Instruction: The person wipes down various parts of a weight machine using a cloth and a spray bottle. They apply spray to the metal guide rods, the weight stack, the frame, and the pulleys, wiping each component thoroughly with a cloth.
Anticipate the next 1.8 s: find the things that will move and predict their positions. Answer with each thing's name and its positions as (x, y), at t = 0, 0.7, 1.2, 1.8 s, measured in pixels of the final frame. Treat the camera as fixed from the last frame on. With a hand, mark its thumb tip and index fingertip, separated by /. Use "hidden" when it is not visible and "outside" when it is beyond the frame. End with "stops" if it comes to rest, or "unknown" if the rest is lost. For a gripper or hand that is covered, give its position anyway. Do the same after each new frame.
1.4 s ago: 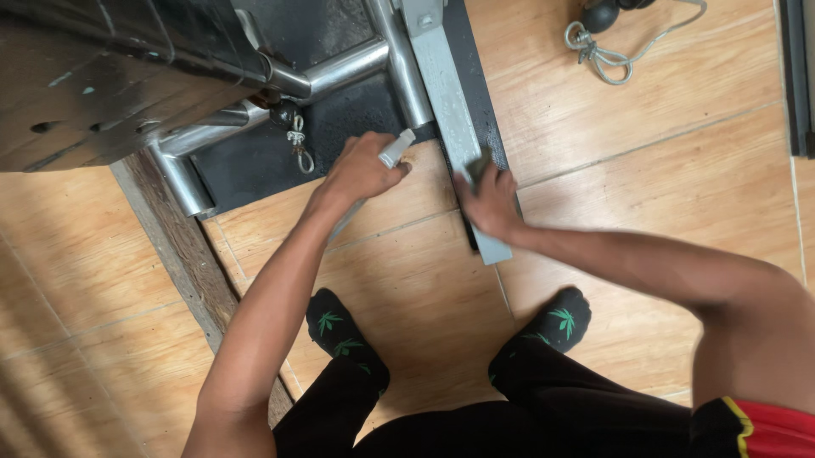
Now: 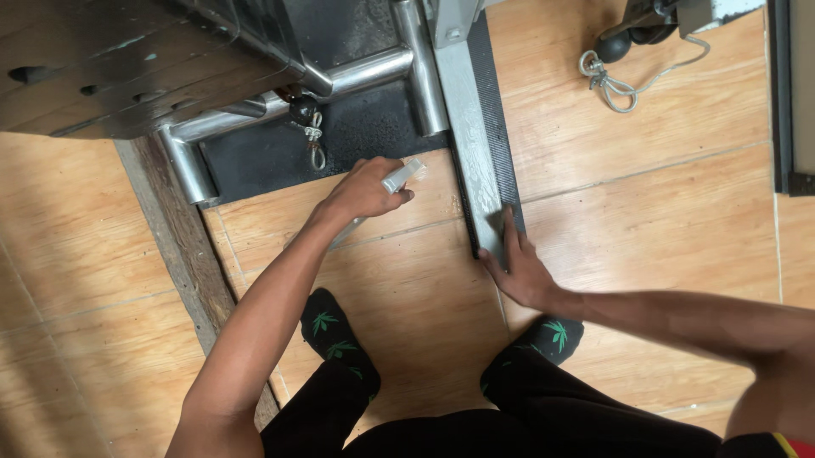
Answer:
clear spray bottle: (378, 198) (411, 197) (415, 180) (408, 173)
olive green cloth: (502, 226) (491, 211) (511, 217) (532, 224)
left hand: (411, 199)/(404, 182) (441, 210)/(434, 196) (451, 192)/(449, 176) (441, 190)/(435, 174)
right hand: (480, 252)/(512, 206) (467, 239)/(500, 190) (450, 138)/(483, 89) (533, 260)/(506, 240)

